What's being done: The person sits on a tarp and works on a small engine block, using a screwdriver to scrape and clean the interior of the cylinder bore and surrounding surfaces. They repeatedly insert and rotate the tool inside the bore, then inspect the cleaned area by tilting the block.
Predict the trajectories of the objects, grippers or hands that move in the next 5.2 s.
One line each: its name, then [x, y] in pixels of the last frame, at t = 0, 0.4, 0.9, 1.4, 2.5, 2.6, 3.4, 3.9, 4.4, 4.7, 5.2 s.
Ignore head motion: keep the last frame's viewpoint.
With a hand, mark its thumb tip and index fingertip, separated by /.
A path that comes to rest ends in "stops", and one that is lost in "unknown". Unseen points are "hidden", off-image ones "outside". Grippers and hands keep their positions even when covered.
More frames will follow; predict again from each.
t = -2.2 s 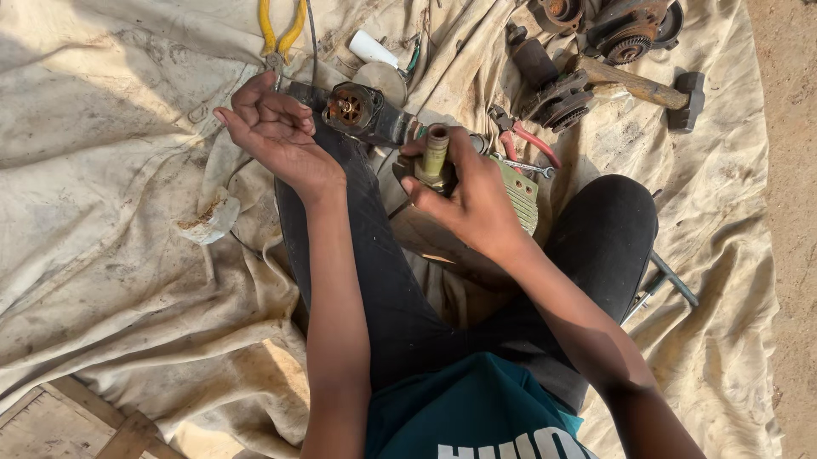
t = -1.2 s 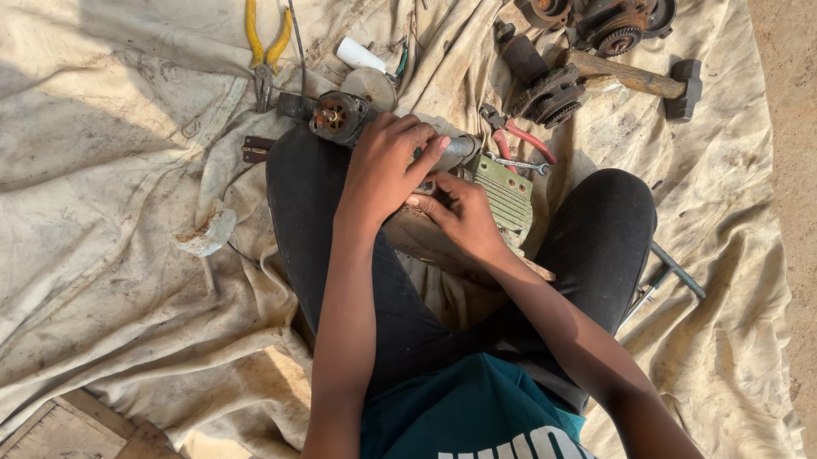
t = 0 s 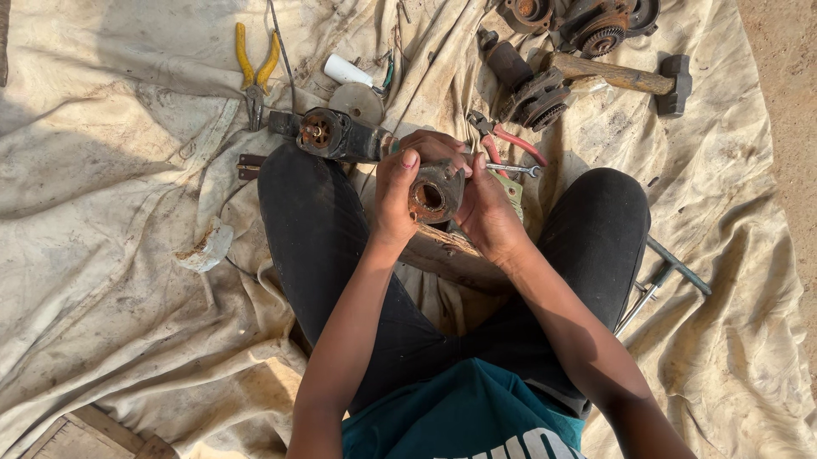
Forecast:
metal flange with green hose nipple: [435, 194] [476, 198] [455, 48] stops
engine block with green finned housing: [370, 144] [382, 168] [393, 179] [437, 172] [528, 226] [529, 230] [517, 266] [502, 266] [536, 289] [541, 293] [487, 264]
valve plate with rusty disc and spring: [318, 131] [339, 150] [339, 165] [388, 157] [509, 235] [512, 240] [520, 286] [502, 290] [504, 305] [507, 312] [479, 339]
left hand: [412, 154]/[459, 170] [323, 135]/[332, 119] [384, 181]/[323, 152] [424, 166]/[368, 141] [486, 249]/[464, 207] [491, 261]/[469, 214] [503, 281]/[495, 236] [482, 284]/[482, 239] [481, 309]/[479, 250] [493, 305]/[483, 257] [510, 384]/[459, 296]
right hand: [484, 160]/[447, 158] [498, 169]/[459, 177] [456, 198]/[464, 166] [426, 196]/[444, 146] [562, 257]/[574, 247] [619, 209]/[607, 213] [506, 186]/[520, 188] [578, 184]/[581, 178] [620, 356]/[639, 337] [626, 348]/[654, 337] [622, 283]/[681, 291]

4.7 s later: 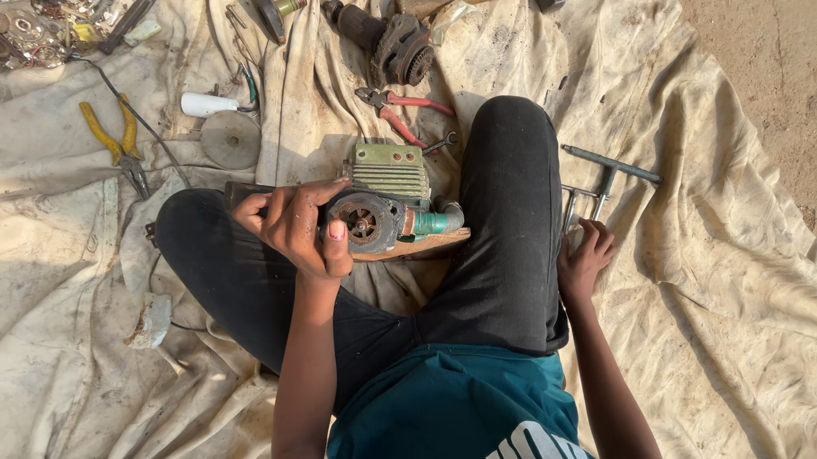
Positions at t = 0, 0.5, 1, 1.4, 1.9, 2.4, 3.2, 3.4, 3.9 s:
engine block with green finned housing: [383, 194] [366, 184] [374, 191] [395, 174] [405, 158] [392, 148] [393, 177] [396, 182] [393, 192]
valve plate with rusty disc and spring: [361, 222] [363, 257] [360, 249] [384, 226] [396, 196] [407, 194] [408, 204] [409, 206] [412, 211]
green screwdriver: hidden hidden hidden hidden hidden [421, 10] [501, 229] [494, 231] [487, 208]
left hand: [335, 220]/[345, 184] [401, 282]/[340, 226] [397, 271]/[347, 213] [387, 225]/[355, 203] [395, 190]/[375, 173] [403, 193]/[375, 166] [378, 226]/[390, 172] stops
right hand: [561, 217]/[581, 197] [533, 160]/[591, 144] [553, 144]/[600, 134] [556, 174]/[601, 165] outside outside [510, 237]/[502, 220] [495, 233]/[492, 221] [474, 211]/[471, 205]

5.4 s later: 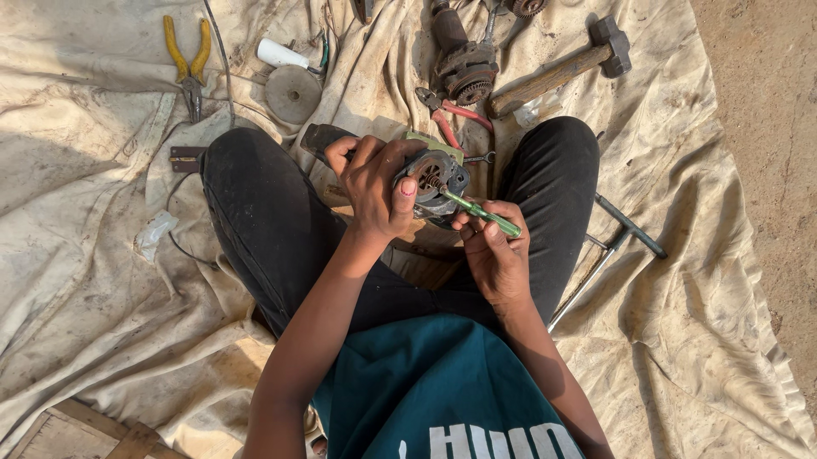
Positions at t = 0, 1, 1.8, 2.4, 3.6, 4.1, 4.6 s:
engine block with green finned housing: [421, 159] [417, 157] [398, 182] stops
valve plate with rusty disc and spring: [431, 179] [474, 166] [469, 209] [433, 217] [426, 237] [412, 243] [385, 258]
green screwdriver: [485, 214] [503, 161] [493, 234] [472, 254] [464, 278] [529, 276] [456, 304]
left hand: [410, 176]/[422, 149] [421, 201]/[421, 146] [413, 231]/[401, 208] [418, 218]/[400, 201] [432, 287]/[401, 236] [426, 282]/[392, 232] [343, 254]/[369, 244]
right hand: [493, 224]/[487, 210] [461, 188]/[489, 144] [444, 228]/[495, 213] [431, 254]/[464, 213] [422, 269]/[453, 237] [544, 313]/[509, 246] [406, 292]/[409, 271]

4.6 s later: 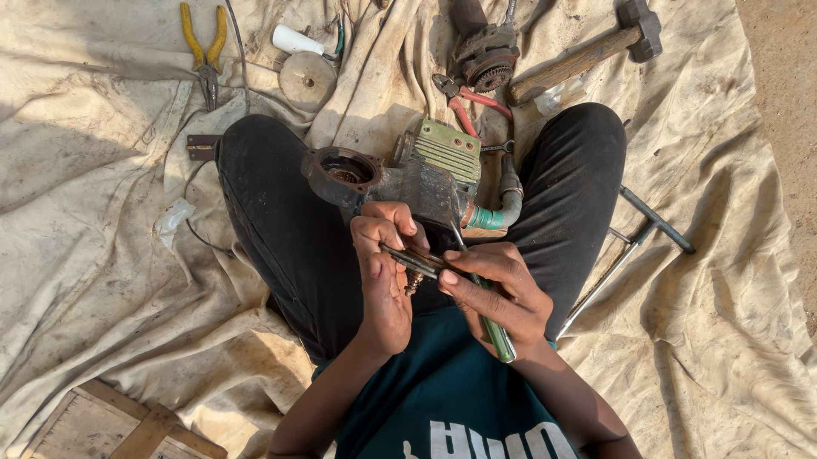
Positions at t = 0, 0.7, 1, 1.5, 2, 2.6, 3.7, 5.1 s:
valve plate with rusty disc and spring: [415, 263] [393, 274] [392, 273] [392, 272] [408, 283] [397, 278] [372, 265] [365, 263]
green screwdriver: [489, 312] [487, 321] [476, 333] [481, 326] [506, 297] [483, 321] [460, 337] [451, 319]
left hand: [372, 259]/[398, 248] [313, 220]/[373, 264] [318, 229]/[377, 264] [325, 243]/[378, 265] [366, 267]/[399, 279] [331, 284]/[384, 283] [291, 247]/[356, 268] [274, 244]/[348, 265]
right hand: [435, 298]/[440, 278] [470, 344]/[447, 296] [448, 334]/[442, 311] [459, 322]/[446, 305] [464, 285]/[457, 287] [451, 313]/[441, 305] [452, 338]/[439, 312] [444, 328]/[439, 302]

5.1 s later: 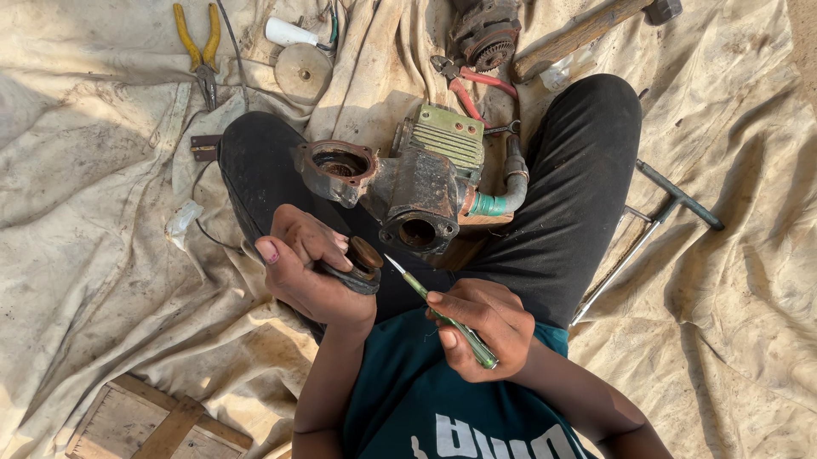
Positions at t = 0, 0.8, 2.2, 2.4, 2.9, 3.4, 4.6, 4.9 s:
valve plate with rusty disc and spring: [357, 265] [380, 268] [399, 264] [393, 269] [390, 279] [411, 278] [404, 294] [402, 287]
green screwdriver: [449, 319] [471, 322] [478, 332] [470, 341] [490, 289] [496, 343] [499, 300] [501, 289]
left hand: [261, 253]/[343, 267] [303, 238]/[364, 269] [378, 265]/[391, 276] [360, 271]/[385, 284] [326, 272]/[379, 297] [393, 282]/[402, 296] [339, 259]/[381, 306] [353, 246]/[387, 291]
right hand: [442, 328]/[437, 301] [481, 327]/[460, 303] [462, 327]/[451, 307] [449, 329]/[440, 310] [497, 275]/[469, 279] [463, 359]/[458, 322] [510, 286]/[480, 297] [533, 278]/[492, 280]

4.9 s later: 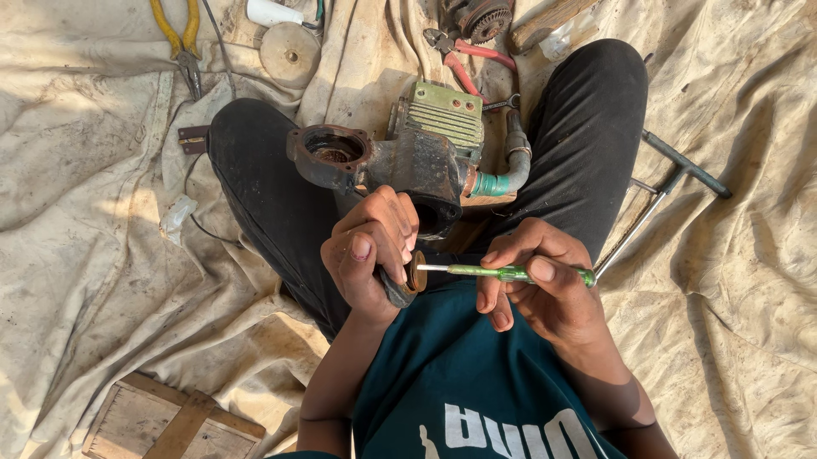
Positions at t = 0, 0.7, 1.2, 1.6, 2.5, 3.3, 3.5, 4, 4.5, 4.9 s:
valve plate with rusty disc and spring: [407, 277] [408, 290] [412, 283] [413, 277] [405, 271] [378, 267] [380, 267] [382, 268] [395, 271] [398, 276]
green screwdriver: [508, 273] [494, 280] [504, 250] [445, 242] [451, 237] [456, 328] [460, 327] [453, 330] [499, 310] [497, 317]
left hand: [356, 239]/[392, 281] [411, 275]/[438, 238] [412, 258]/[444, 216] [372, 260]/[445, 183] [344, 236]/[430, 173] [312, 189]/[353, 250] [315, 185]/[355, 247] [326, 181]/[361, 241] [348, 203]/[389, 244] [356, 202]/[399, 250]
right hand: [541, 260]/[498, 264] [514, 292]/[492, 265] [543, 250]/[513, 234] [448, 265]/[454, 261] [462, 261]/[461, 262] [440, 331]/[445, 312] [442, 327]/[446, 313] [437, 322]/[443, 312] [460, 321]/[467, 298] [459, 337]/[460, 294]

